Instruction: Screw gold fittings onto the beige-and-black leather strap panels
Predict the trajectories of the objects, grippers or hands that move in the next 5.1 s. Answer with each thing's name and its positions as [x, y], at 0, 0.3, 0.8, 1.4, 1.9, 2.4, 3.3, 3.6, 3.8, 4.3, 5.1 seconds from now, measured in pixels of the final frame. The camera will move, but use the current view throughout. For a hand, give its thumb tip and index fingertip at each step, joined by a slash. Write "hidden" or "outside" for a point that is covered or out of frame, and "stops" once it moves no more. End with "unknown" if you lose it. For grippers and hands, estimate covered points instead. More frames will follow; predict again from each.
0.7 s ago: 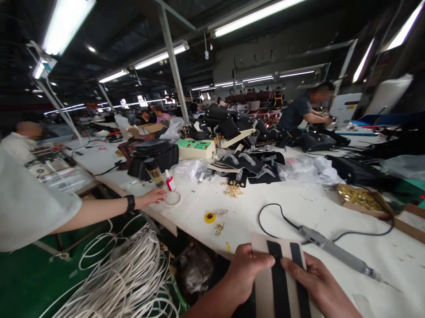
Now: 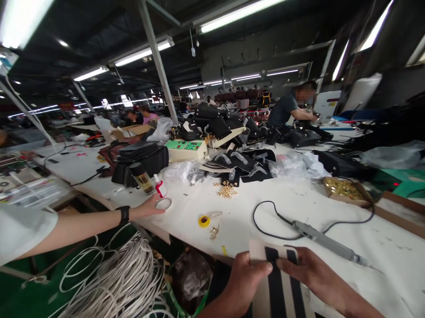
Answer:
beige-and-black leather strap panel: [279, 287] [276, 307] [275, 306] [268, 295] [268, 291] [270, 287] [274, 281] [275, 257] [274, 252] [274, 267] [271, 290]
right hand: [276, 262]/[284, 274] [273, 252]/[278, 265] [275, 254]/[283, 263] [270, 255]/[274, 261] [272, 254]/[276, 259] [274, 255]/[279, 260] [270, 255]/[284, 268] unknown

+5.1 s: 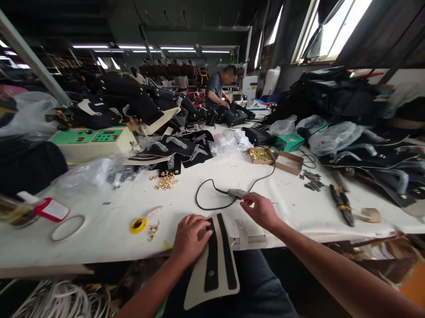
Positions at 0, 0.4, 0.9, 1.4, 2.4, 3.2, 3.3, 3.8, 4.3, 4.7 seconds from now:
beige-and-black leather strap panel: [212, 261] [214, 260] [220, 264] [222, 262] [227, 265] stops
right hand: [243, 204]/[242, 201] [279, 186]/[279, 185] unknown

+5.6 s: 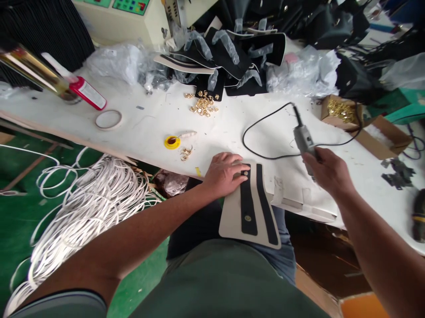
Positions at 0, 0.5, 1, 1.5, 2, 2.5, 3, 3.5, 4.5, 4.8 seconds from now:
beige-and-black leather strap panel: [249, 207] [249, 209] [250, 211] [251, 211] [250, 210] [249, 208] [245, 208] [245, 201] [233, 192] [249, 202]
grey electric screwdriver: [307, 150] [312, 133] [293, 139] [294, 140] [289, 143] [285, 146] [272, 145] [285, 151] [298, 163] [298, 163]
left hand: [245, 177]/[248, 169] [246, 177]/[249, 169] [245, 177]/[248, 169] [245, 177]/[249, 169] [246, 176]/[248, 169] [246, 177]/[248, 168] [245, 177]/[247, 168] [243, 178]/[247, 170] [229, 193]/[236, 184] [237, 191]/[247, 184]
right hand: [303, 154]/[302, 156] [280, 140]/[279, 150] [260, 148]/[267, 162] [254, 154]/[257, 161] unknown

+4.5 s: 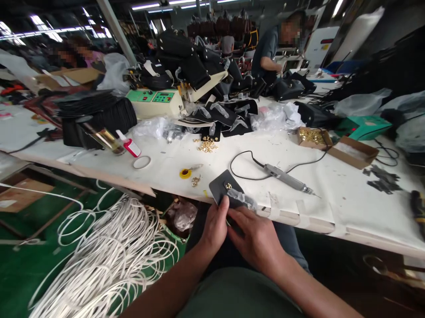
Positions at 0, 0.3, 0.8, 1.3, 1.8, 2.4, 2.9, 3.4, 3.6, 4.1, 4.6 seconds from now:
beige-and-black leather strap panel: [230, 198] [242, 203] [245, 203] [248, 209] [249, 209] [247, 208] [246, 204] [207, 217] [216, 211] [235, 196] [236, 197]
left hand: [227, 197]/[234, 195] [232, 196]/[241, 193] [239, 199]/[245, 199] [241, 197]/[247, 204] [242, 197]/[249, 200] [238, 186]/[241, 185] [240, 214]/[242, 215] [203, 213]/[212, 216] [208, 204]/[215, 206] [232, 194]/[235, 203] [235, 191]/[236, 194]
right hand: [230, 227]/[222, 215] [250, 199]/[249, 192] [246, 198]/[252, 201] [249, 201]/[249, 198] [248, 192]/[250, 198] [261, 188]/[262, 188] [252, 186]/[254, 192] [221, 233]/[214, 222] [228, 223]/[222, 217] [244, 215]/[244, 214] [251, 220]/[251, 208]

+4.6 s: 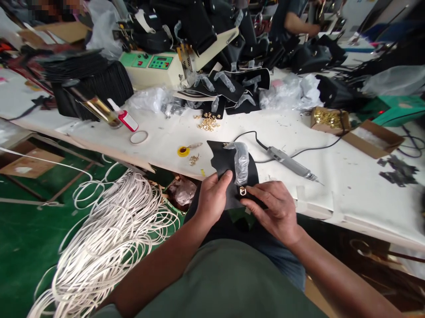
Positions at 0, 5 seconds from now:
right hand: [248, 201]/[248, 189] [282, 66]/[281, 69]

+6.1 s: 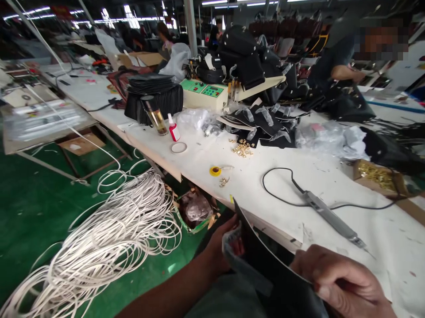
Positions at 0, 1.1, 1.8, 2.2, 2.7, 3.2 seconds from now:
beige-and-black leather strap panel: [272, 269] [212, 212] [220, 217] [242, 217] [252, 220] [257, 220]
small gold fitting: hidden [230, 180] [241, 181] [251, 204] [259, 209] [261, 215]
left hand: [237, 214]/[244, 220] [201, 195]/[202, 190] [212, 199]/[213, 194] [238, 202]/[237, 199] [248, 207]/[247, 204] [256, 214]/[257, 212]
right hand: [320, 288]/[317, 291] [232, 183]/[234, 182] [239, 184]/[241, 185] [249, 207]/[249, 207] [260, 212]/[260, 215] [264, 218]/[263, 221]

